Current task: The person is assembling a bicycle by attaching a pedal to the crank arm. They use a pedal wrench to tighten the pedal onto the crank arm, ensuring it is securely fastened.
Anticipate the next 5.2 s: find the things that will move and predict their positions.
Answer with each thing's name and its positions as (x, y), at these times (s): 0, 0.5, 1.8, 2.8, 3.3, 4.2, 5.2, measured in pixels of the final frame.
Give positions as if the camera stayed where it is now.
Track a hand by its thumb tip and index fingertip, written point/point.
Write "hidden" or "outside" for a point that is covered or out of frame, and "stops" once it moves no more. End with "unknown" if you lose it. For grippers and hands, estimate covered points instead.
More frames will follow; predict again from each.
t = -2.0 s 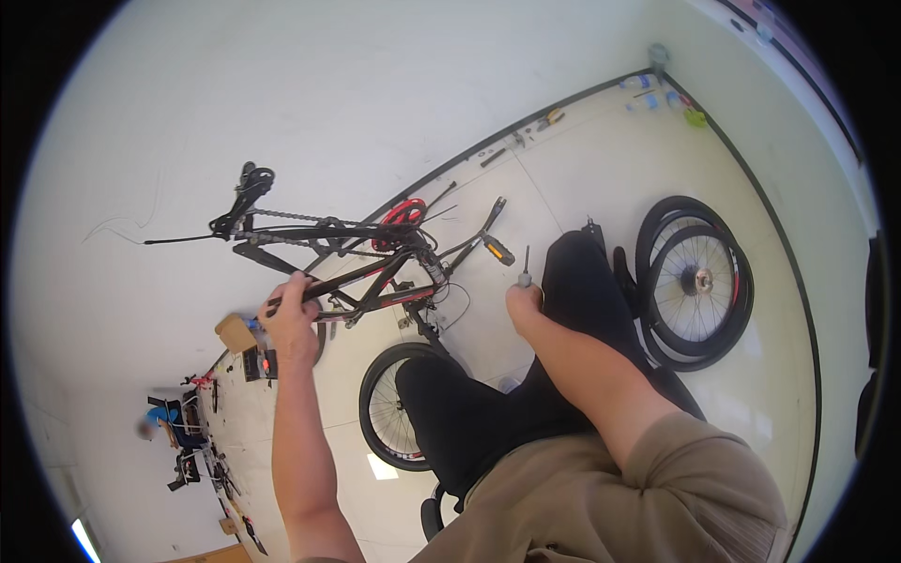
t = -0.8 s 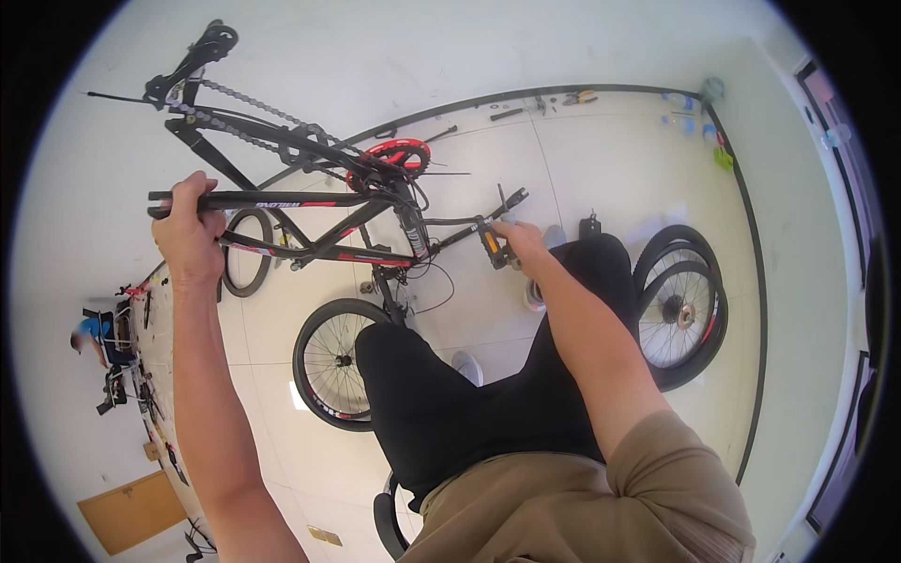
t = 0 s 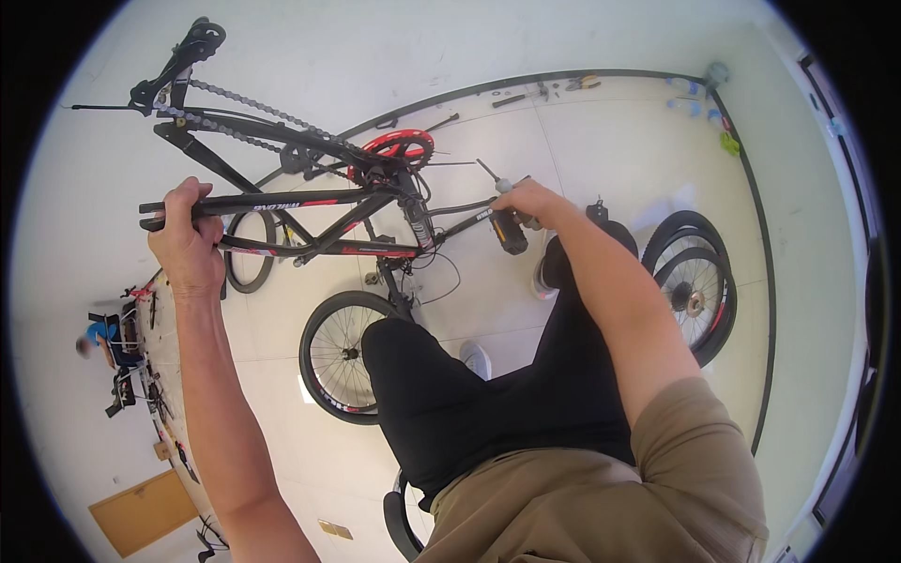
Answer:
black and red bicycle frame: (345, 205) (337, 208) (314, 243) stops
black pedal with orange reflector: (508, 231) (477, 215) (478, 221) (462, 223) (472, 223) (451, 226) (446, 233)
gray-handled screwdriver: (505, 187) (496, 150) (506, 141) (490, 144) (502, 143) (487, 148) (488, 145)
left hand: (188, 184)/(201, 187) (208, 169)/(213, 182) (216, 162)/(218, 196) (215, 162)/(222, 190) (216, 161)/(219, 192) (215, 161)/(222, 188) (218, 160)/(226, 183)
right hand: (494, 207)/(504, 210) (479, 170)/(483, 180) (491, 165)/(497, 169) (476, 160)/(472, 175) (483, 167)/(484, 175) (466, 160)/(469, 176) (462, 164)/(488, 178)

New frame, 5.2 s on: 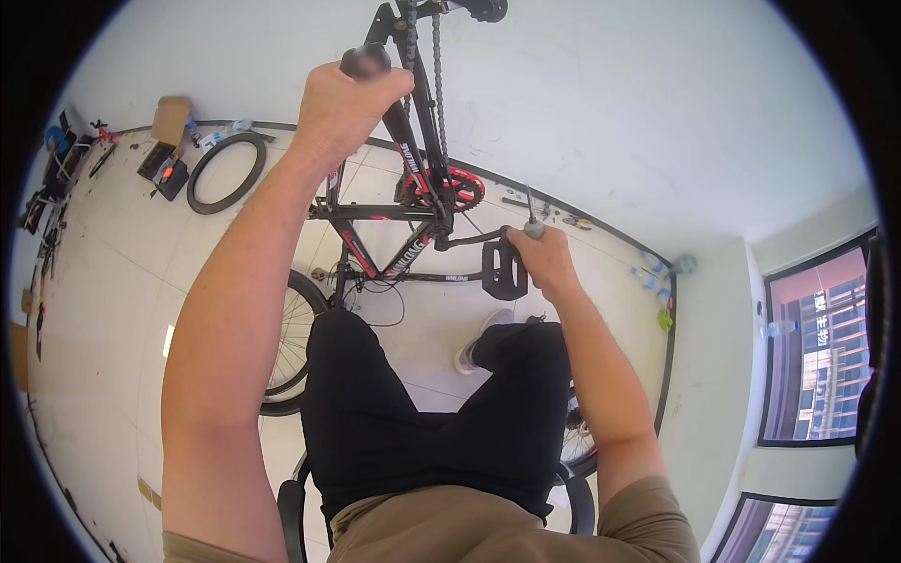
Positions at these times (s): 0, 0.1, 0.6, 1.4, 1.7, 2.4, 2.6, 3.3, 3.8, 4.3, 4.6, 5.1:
black pedal with orange reflector: (503, 269) (502, 268) (510, 273) (514, 271) (515, 274) (522, 278) (521, 278) (522, 278) (521, 284) (517, 292) (519, 290) (480, 261)
gray-handled screwdriver: (534, 229) (533, 232) (537, 231) (536, 228) (532, 226) (543, 238) (536, 234) (537, 239) (532, 238) (530, 250) (532, 248) (509, 217)
right hand: (508, 230)/(517, 250) (507, 230)/(516, 251) (516, 236)/(520, 246) (516, 233)/(508, 242) (511, 237)/(516, 245) (526, 241)/(519, 249) (517, 245)/(523, 253) (526, 244)/(516, 250) (521, 253)/(535, 258) (515, 264)/(522, 268) (518, 260)/(521, 264) (488, 224)/(481, 228)

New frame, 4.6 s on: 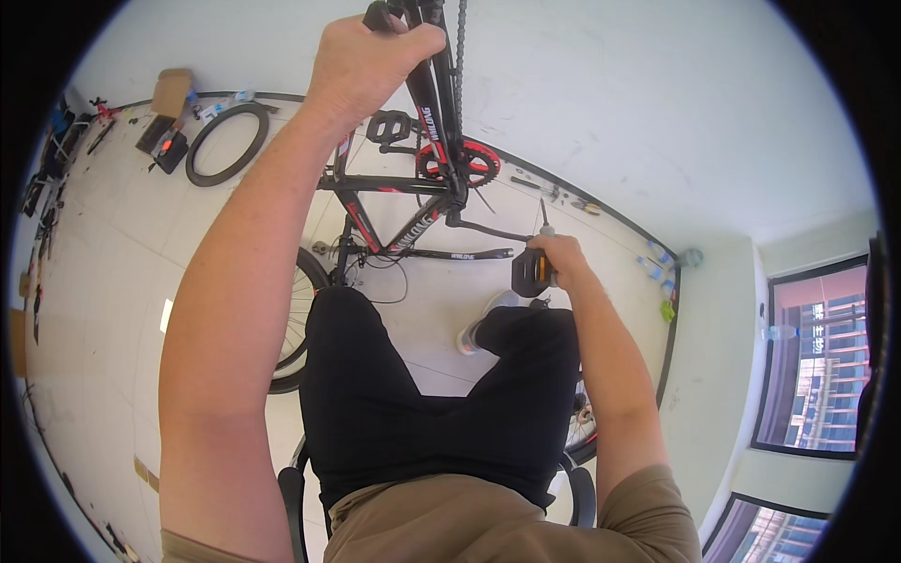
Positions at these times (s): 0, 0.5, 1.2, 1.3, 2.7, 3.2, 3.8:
black pedal with orange reflector: (531, 273) (495, 241) (471, 236) (471, 238) (509, 246) stops
gray-handled screwdriver: (546, 231) (528, 197) (519, 212) (520, 221) (517, 294) (521, 309) (537, 204)
right hand: (531, 242)/(534, 247) (505, 203)/(497, 207) (490, 219)/(501, 215) (490, 223)/(498, 221) (514, 258)/(499, 256) (534, 276)/(516, 273) (518, 212)/(526, 221)

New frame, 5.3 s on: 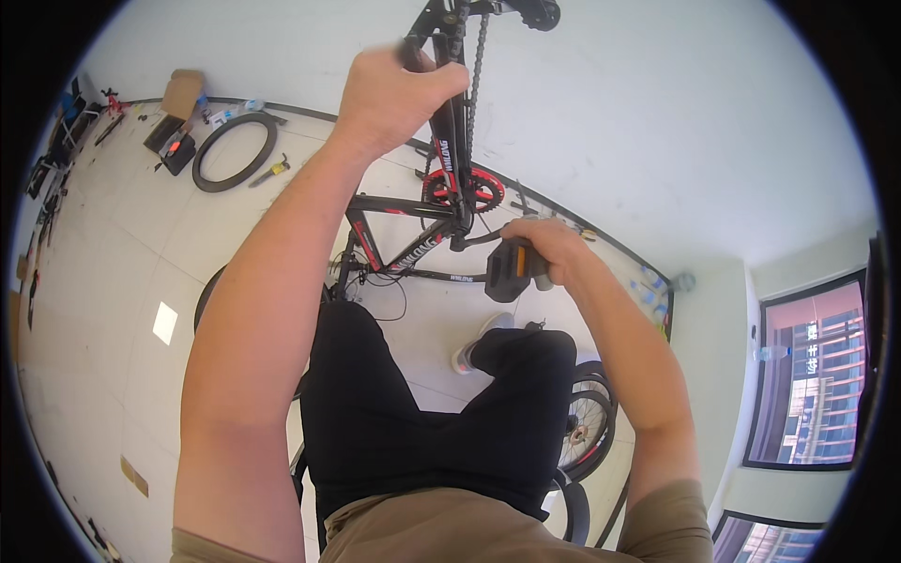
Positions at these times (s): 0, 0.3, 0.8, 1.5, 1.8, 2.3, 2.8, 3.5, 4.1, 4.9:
gray-handled screwdriver: (531, 217) (547, 224) (543, 236) (538, 219) (546, 222) (551, 233) (551, 226) (550, 235) (548, 235) (543, 226)
right hand: (507, 229)/(510, 237) (515, 233)/(517, 236) (522, 233)/(516, 240) (514, 233)/(528, 236) (517, 232)/(522, 238) (525, 234)/(525, 245) (526, 235)/(525, 241) (528, 236)/(525, 245) (526, 237)/(526, 243) (520, 234)/(529, 245)

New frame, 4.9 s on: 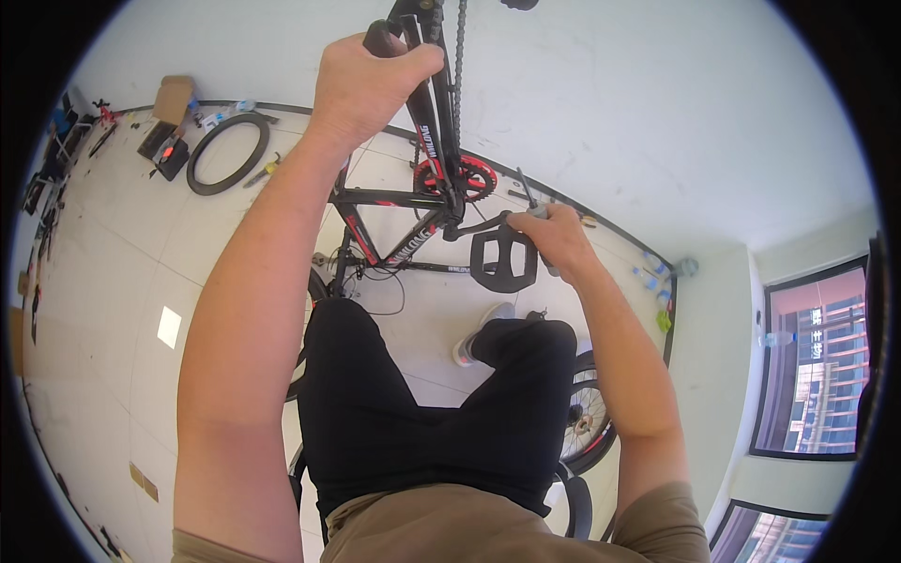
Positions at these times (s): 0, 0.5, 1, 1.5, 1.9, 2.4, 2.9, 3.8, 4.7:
black and red bicycle frame: (422, 201) (418, 200) (420, 201) (425, 202) (432, 187) stops
black pedal with orange reflector: (503, 260) (504, 260) (512, 259) (514, 258) (481, 253) (488, 251) (500, 259) (509, 265) (503, 255)
gray-handled screwdriver: (538, 213) (528, 209) (538, 215) (547, 227) (522, 310) (488, 304) (501, 313) (513, 303) (509, 293)
left hand: (438, 59)/(406, 75) (438, 58)/(408, 77) (444, 55)/(399, 78) (432, 55)/(396, 73) (404, 48)/(380, 63) (392, 42)/(375, 55) (394, 45)/(376, 54) (401, 44)/(382, 54) (401, 47)/(381, 59)
right hand: (514, 222)/(524, 232) (507, 225)/(524, 233) (516, 216)/(509, 225) (529, 223)/(514, 232) (504, 299)/(503, 290) (480, 293)/(511, 264) (509, 280)/(500, 283) (503, 291)/(530, 271) (491, 281)/(511, 271)

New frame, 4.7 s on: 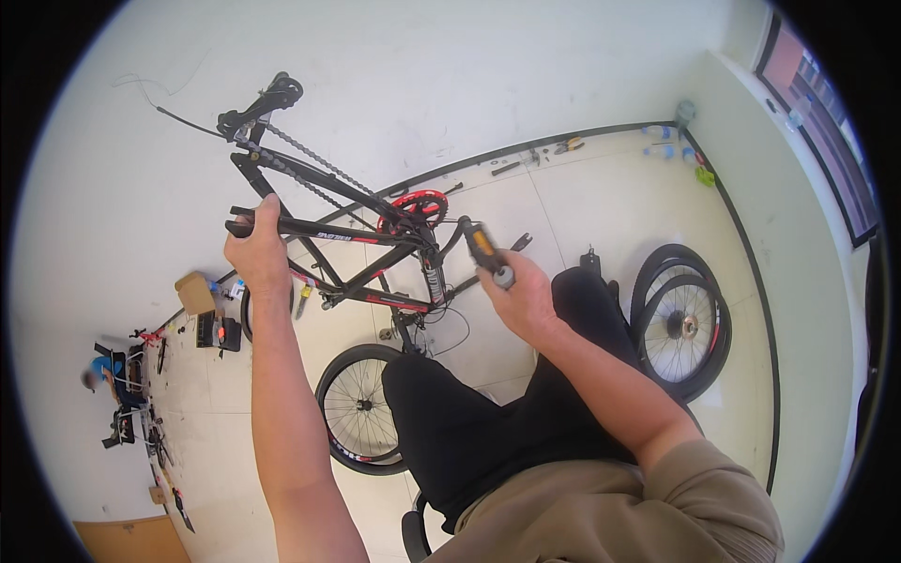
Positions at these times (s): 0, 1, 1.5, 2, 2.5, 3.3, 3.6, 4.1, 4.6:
gray-handled screwdriver: (503, 276) (513, 283) (525, 293) (514, 288) (514, 279) (504, 289) (523, 282) (512, 300) (507, 291)
left hand: (270, 196)/(271, 209) (270, 197)/(270, 211) (270, 194)/(269, 206) (274, 193)/(272, 217) (274, 192)/(273, 218) (275, 193)/(273, 217) (273, 192)/(273, 215) (276, 193)/(276, 217) (273, 238)/(222, 234)
right hand: (479, 278)/(492, 258) (482, 285)/(491, 275) (496, 293)/(511, 264) (487, 290)/(498, 270) (484, 278)/(496, 273) (482, 287)/(493, 266) (495, 275)/(503, 272) (494, 269)/(493, 276) (482, 272)/(487, 273)

